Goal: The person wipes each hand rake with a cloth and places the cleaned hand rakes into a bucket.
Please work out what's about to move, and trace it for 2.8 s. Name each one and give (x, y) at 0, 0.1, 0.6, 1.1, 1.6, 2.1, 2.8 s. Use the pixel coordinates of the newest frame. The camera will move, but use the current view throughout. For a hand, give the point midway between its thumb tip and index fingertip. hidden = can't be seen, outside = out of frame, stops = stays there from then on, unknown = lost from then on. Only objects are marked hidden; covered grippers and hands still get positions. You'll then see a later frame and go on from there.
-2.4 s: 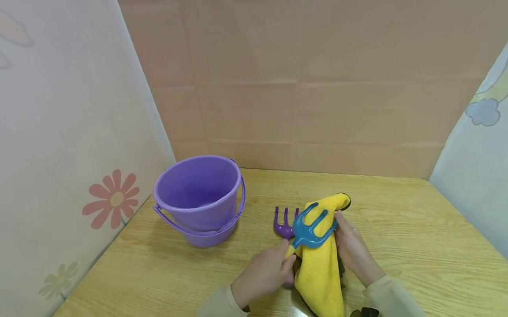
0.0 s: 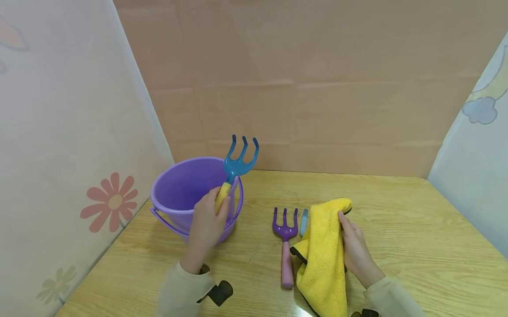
blue hand rake with yellow handle: (230, 178) (226, 176) (211, 178) (206, 186) (204, 192) (202, 199) (205, 204)
left hand: (228, 196) (225, 194) (205, 192) (194, 207) (196, 208) (192, 207) (199, 205)

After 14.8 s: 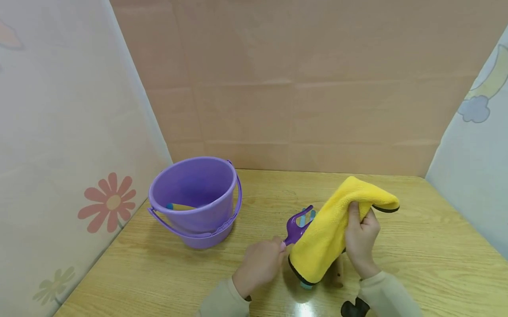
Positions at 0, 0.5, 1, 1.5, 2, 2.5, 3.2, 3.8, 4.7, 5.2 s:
yellow cloth with dark trim: hidden (322, 236) (309, 251) (309, 252) (313, 251) (320, 252) (321, 244) (333, 231) (305, 259) (305, 259)

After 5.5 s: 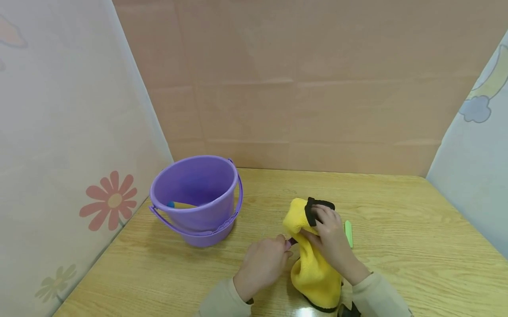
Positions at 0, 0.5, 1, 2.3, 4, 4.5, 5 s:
purple hand rake with pink handle: (291, 242) (294, 245) (295, 245) (287, 239) (300, 232) stops
yellow cloth with dark trim: (310, 255) (314, 255) (315, 251) (333, 238) (313, 261) stops
left hand: (291, 258) (293, 261) (294, 263) (285, 258) (299, 250) stops
right hand: (308, 228) (317, 223) (323, 218) (365, 205) (312, 222) (320, 220) (339, 209)

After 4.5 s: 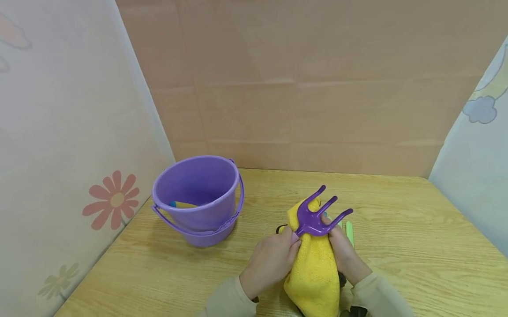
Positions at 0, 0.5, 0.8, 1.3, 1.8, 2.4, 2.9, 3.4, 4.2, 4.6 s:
yellow cloth with dark trim: (314, 261) (315, 259) (315, 258) (316, 255) (318, 253) (319, 252) (315, 256) (310, 259) stops
right hand: (320, 220) (340, 210) (341, 208) (340, 208) (337, 208) (343, 206) (328, 215) (309, 225) (326, 214) (342, 214)

